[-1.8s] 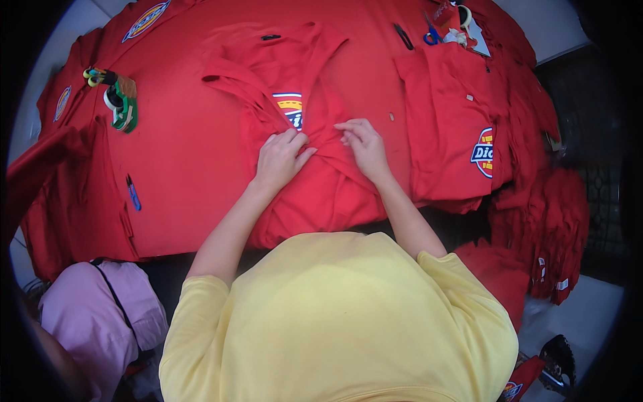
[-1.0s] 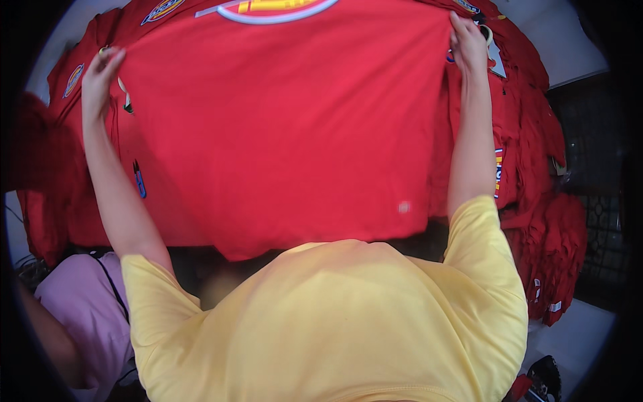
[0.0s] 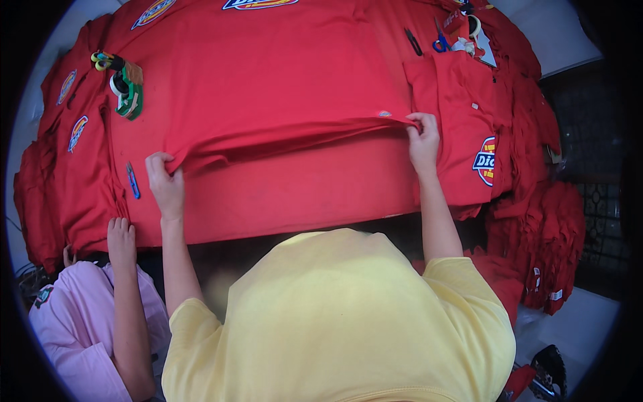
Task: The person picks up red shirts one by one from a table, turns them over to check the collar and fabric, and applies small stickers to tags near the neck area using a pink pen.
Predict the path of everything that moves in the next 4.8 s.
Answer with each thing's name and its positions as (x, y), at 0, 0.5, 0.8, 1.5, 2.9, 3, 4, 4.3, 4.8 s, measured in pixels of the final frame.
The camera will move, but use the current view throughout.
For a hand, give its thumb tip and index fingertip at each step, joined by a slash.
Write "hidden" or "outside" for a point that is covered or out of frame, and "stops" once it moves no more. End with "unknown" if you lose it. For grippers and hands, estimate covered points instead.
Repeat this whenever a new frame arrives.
red Dickies tank top: (286, 75) (287, 100) (284, 106) (269, 99) (287, 82) (308, 75) outside outside outside
left hand: (173, 161)/(167, 156) (182, 189)/(172, 176) (171, 205)/(174, 199) (67, 172)/(66, 153) (174, 151)/(174, 149) (151, 130)/(150, 121) unknown
right hand: (410, 127)/(411, 119) (409, 143)/(403, 132) (414, 142)/(408, 134) (472, 71)/(453, 52) (419, 94)/(418, 93) (469, 78)/(467, 78) unknown

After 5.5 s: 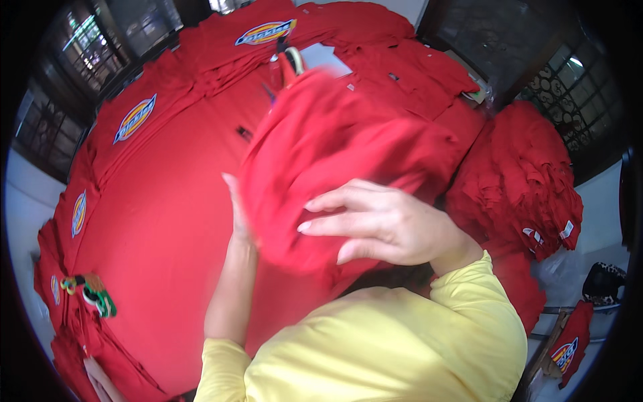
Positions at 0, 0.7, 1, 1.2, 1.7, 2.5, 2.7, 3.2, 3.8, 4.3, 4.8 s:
red Dickies tank top: (327, 166) (248, 335) (261, 333) (249, 353) (268, 387) (275, 385) (295, 371) (234, 386) (229, 322) (217, 296) (199, 313)
left hand: (224, 178)/(278, 162) (144, 331)/(144, 329) (171, 325)/(168, 321) (182, 342)/(180, 330) outside outside/(228, 395) outside/(265, 391) outside/(161, 384) (152, 303)/(159, 293) (128, 268)/(136, 261) (153, 294)/(165, 284)
right hand: (340, 232)/(321, 201) (259, 345)/(265, 331) (233, 358)/(218, 339) (280, 386)/(277, 379) (263, 350)/(268, 333) (330, 332)/(312, 312) (350, 322)/(331, 306) (326, 272)/(306, 263) (229, 218)/(219, 231) (215, 166)/(208, 177) (195, 279)/(197, 274)

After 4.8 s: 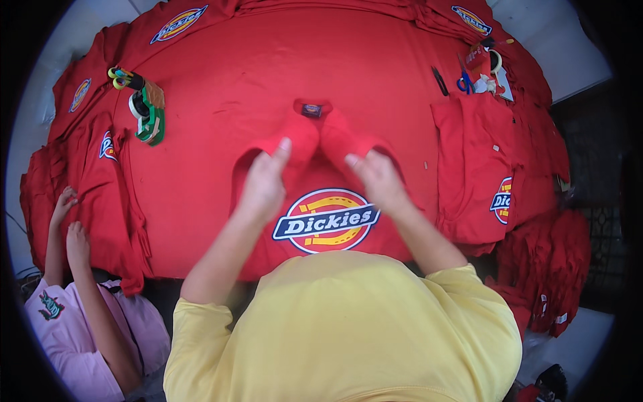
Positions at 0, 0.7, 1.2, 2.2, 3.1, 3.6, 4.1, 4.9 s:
red Dickies tank top: (323, 196) (327, 216) (325, 217) (324, 214) (329, 215) (330, 213) (320, 190) (318, 192)
left hand: (281, 141)/(296, 140) (339, 263)/(344, 198) (317, 178)/(320, 175) (319, 160)/(319, 151) (327, 170)/(332, 160) (289, 170)/(293, 154) (225, 103)/(235, 99) (234, 244)/(233, 232)
right hand: (352, 158)/(347, 155) (341, 270)/(323, 201) (346, 204)/(339, 171) (357, 187)/(333, 183) (379, 170)/(365, 163) (411, 155)/(395, 147) (414, 80)/(398, 80) (255, 231)/(250, 223)

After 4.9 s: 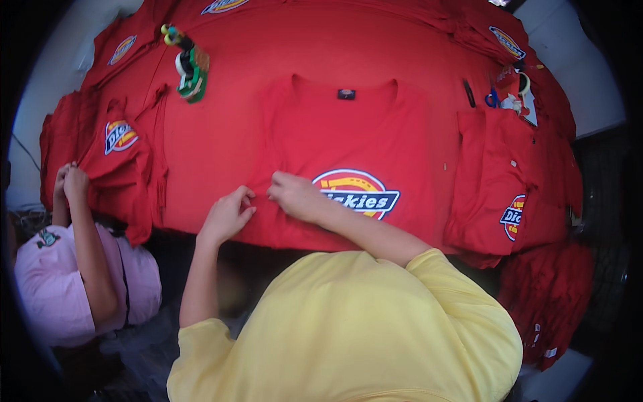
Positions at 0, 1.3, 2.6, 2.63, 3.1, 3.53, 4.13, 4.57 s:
red Dickies tank top: (342, 171) (359, 184) (360, 127) (358, 126) (358, 133) stops
left hand: (252, 206)/(252, 195) (350, 220)/(338, 213) (271, 193)/(264, 171) (269, 191)/(262, 173) (243, 194)/(242, 185) (235, 192)/(233, 186) (329, 187)/(326, 183) (248, 209)/(239, 207)
right hand: (274, 196)/(272, 189) (418, 200)/(417, 188) (440, 199)/(442, 183) (441, 199)/(443, 185) (456, 201)/(455, 191) (468, 203)/(466, 192) (464, 199)/(462, 189) (473, 207)/(464, 190)

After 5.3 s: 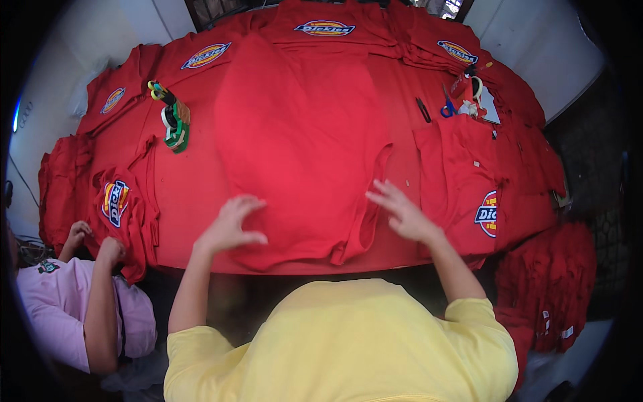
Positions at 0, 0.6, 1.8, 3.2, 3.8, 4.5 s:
red Dickies tank top: (306, 161) (305, 133) (315, 175) (361, 159) (437, 12) (455, 54)
left hand: (261, 235)/(258, 203) (228, 176)/(224, 172) (251, 36)/(248, 36) (164, 53)/(163, 52) outside (346, 129)/(337, 114)
right hand: (391, 214)/(372, 189) (389, 149)/(389, 145) (407, 120)/(405, 125) (487, 79)/(486, 79) (524, 39)/(524, 36) (497, 151)/(498, 155)

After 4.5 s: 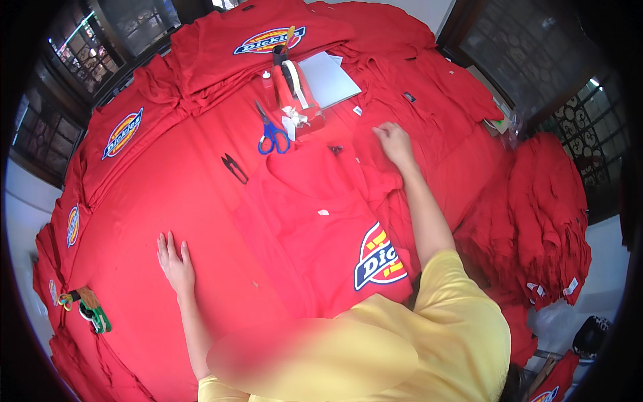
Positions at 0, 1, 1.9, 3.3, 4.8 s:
red Dickies tank top: (422, 136) (354, 301) (195, 399) (186, 373) (290, 386)
left hand: (183, 246)/(168, 236) (263, 353)/(297, 341) (114, 382)/(106, 372) outside (270, 401)/(262, 400)
right hand: (375, 129)/(381, 130) outside unknown

